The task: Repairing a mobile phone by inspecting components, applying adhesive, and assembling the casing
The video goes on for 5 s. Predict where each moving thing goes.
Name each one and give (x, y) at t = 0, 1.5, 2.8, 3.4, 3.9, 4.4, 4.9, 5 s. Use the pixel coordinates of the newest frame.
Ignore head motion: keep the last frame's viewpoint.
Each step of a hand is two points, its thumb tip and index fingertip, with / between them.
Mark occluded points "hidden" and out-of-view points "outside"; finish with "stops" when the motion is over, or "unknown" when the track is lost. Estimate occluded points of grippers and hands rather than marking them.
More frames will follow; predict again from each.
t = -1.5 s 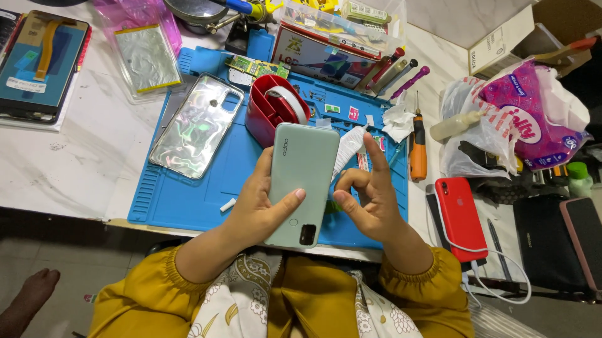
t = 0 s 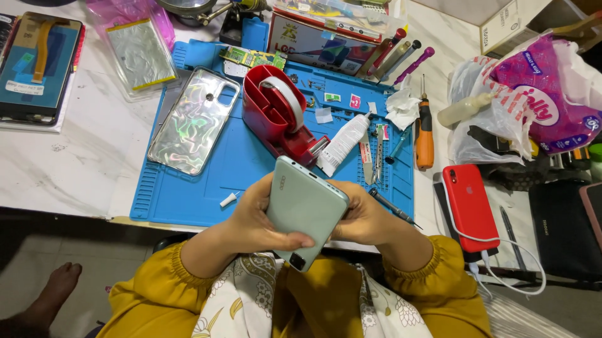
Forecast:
mint green Oppo smartphone: (305, 212) (281, 177) (305, 193) (305, 204) (302, 227) (326, 238) (330, 244) (330, 245)
left hand: (310, 244)/(301, 197) (296, 183)/(276, 141) (315, 204)/(304, 173) (319, 221)/(312, 165) (306, 247)/(311, 178) (319, 270)/(320, 227) (321, 262)/(321, 228) (322, 259)/(322, 230)
right hand: (315, 238)/(312, 229) (334, 149)/(333, 153) (328, 177)/(368, 95) (347, 173)/(352, 183) (336, 209)/(340, 214) (322, 206)/(334, 175) (396, 236)/(374, 226) (379, 294)/(366, 246)

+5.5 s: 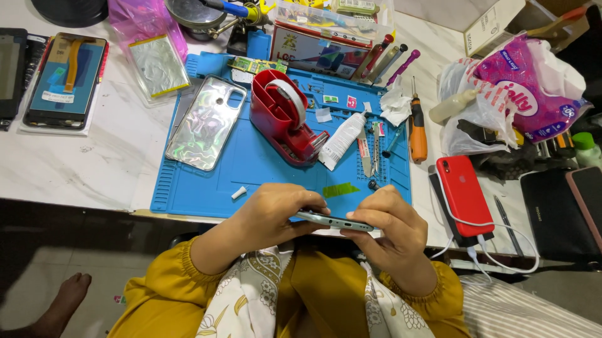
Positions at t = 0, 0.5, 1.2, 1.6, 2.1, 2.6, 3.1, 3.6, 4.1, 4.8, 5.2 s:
mint green Oppo smartphone: (334, 221) (321, 210) (329, 193) (336, 198) (308, 236) (302, 196) (304, 193) (316, 192) (329, 185) (332, 183) (334, 183)
left hand: (329, 224)/(326, 207) (310, 204)/(328, 171) (295, 173)/(317, 158) (300, 182)/(324, 160) (319, 231)/(349, 235) (309, 204)/(318, 158) (335, 222)/(316, 153) (341, 228)/(324, 148) (336, 212)/(326, 146) stops
right hand: (339, 229)/(347, 216) (351, 190)/(354, 189) (365, 165)/(365, 154) (358, 168)/(354, 154) (321, 176)/(313, 169) (308, 127)/(307, 132) (324, 132)/(321, 135) (319, 147)/(322, 153) (378, 157)/(387, 109) (353, 171)/(338, 114) (353, 176)/(336, 115)

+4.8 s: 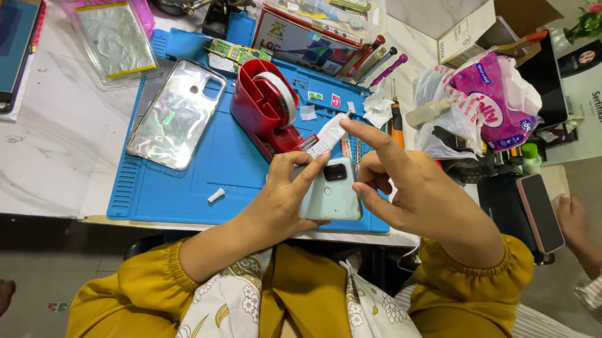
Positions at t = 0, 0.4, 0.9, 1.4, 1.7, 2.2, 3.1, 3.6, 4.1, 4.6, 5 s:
mint green Oppo smartphone: (325, 191) (326, 190) (328, 191) (319, 183) (249, 161) (242, 163) (276, 173) (279, 175) (293, 175) (316, 184) (317, 186)
left hand: (328, 221)/(325, 155) (326, 218)/(324, 156) (328, 216)/(324, 157) (325, 208)/(313, 149) (264, 199)/(256, 130) (208, 189)/(270, 127) (228, 146)/(308, 151) (230, 145)/(316, 154) (282, 203)/(315, 153) (331, 208)/(312, 153) (333, 208)/(317, 156)
right hand: (357, 184)/(348, 124) (354, 188)/(343, 124) (374, 158)/(362, 141) (440, 197)/(432, 201) (331, 176)/(331, 170) (312, 137)/(318, 123) (309, 155)/(311, 164) (328, 138)/(322, 149) (382, 133)/(379, 124) (388, 195)/(411, 129) (366, 181)/(375, 122)

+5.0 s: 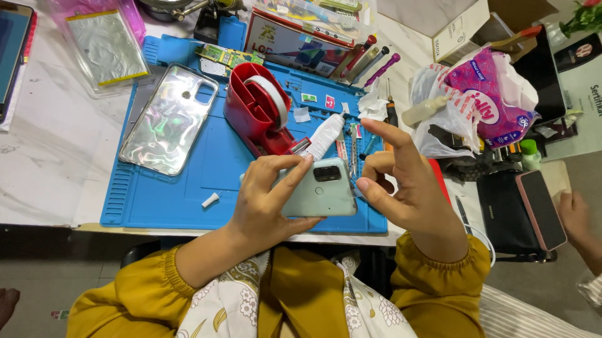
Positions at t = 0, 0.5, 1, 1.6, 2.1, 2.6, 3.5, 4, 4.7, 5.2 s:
mint green Oppo smartphone: (310, 189) (309, 189) (312, 194) (314, 202) (320, 212) (323, 219) (306, 204) (317, 207) (311, 197) (295, 205)
left hand: (327, 210)/(309, 159) (326, 210)/(309, 161) (319, 208)/(311, 157) (315, 214)/(310, 170) (323, 218)/(320, 183) (328, 222)/(327, 189) (333, 211)/(339, 210) (325, 220)/(315, 170) (327, 215)/(320, 170) (262, 179)/(329, 197)
right hand: (358, 182)/(365, 123) (349, 188)/(351, 126) (345, 192)/(344, 185) (343, 198)/(353, 211) (348, 218)/(349, 220) (354, 231)/(348, 219) (354, 234)/(355, 212) (416, 185)/(401, 193) (318, 218)/(342, 199) (405, 201)/(396, 160)

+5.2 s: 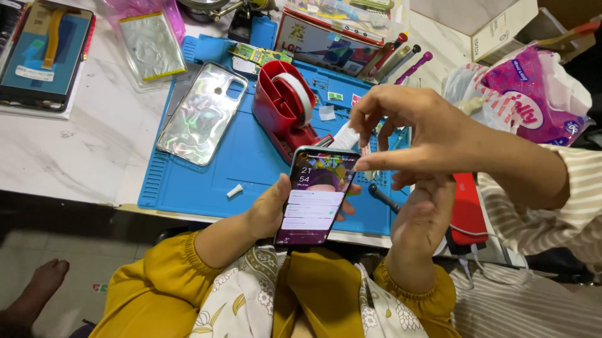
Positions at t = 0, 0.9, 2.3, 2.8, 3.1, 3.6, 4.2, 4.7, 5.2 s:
mint green Oppo smartphone: (316, 197) (317, 200) (307, 179) (285, 166) (282, 163) (281, 163) (271, 160) (269, 157) (286, 179)
left hand: (285, 170)/(351, 192) (289, 171)/(351, 200) (270, 139)/(344, 159) (235, 142)/(318, 132) (231, 143)/(314, 127) (236, 149)/(311, 131) (231, 167)/(299, 130) (230, 161)/(294, 128) (233, 147)/(297, 142)
right hand: (431, 201)/(424, 160) (428, 199)/(423, 172) (364, 157)/(362, 158) (331, 195)/(325, 212) (325, 203)/(322, 204) (319, 209)/(322, 202) (281, 218)/(301, 175) (284, 215)/(302, 174) (346, 215)/(323, 202)

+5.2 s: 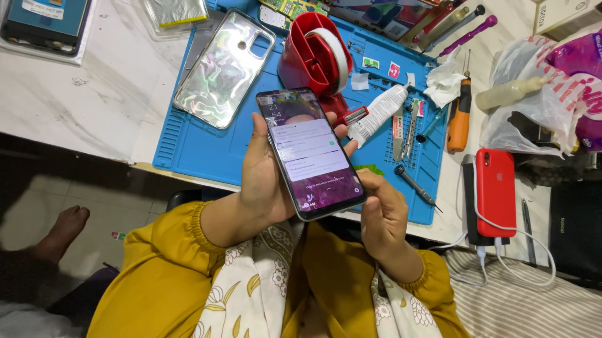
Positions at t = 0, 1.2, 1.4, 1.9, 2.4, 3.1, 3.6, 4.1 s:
mint green Oppo smartphone: (310, 153) (322, 152) (316, 151) (320, 150) (448, 55) (451, 45) (522, 23) outside
left hand: (254, 112)/(326, 113) (277, 120)/(328, 129) (271, 118)/(328, 115) (279, 124)/(350, 105) (262, 106)/(269, 39) (266, 110)/(272, 45) (161, 167)/(195, 168) (143, 169)/(141, 163)
right hand: (374, 200)/(347, 182) (374, 196)/(369, 194) (359, 200)/(355, 202) (328, 223)/(325, 144) (467, 74)/(414, 56) (501, 66)/(444, 42) (547, 49)/(484, 13) outside

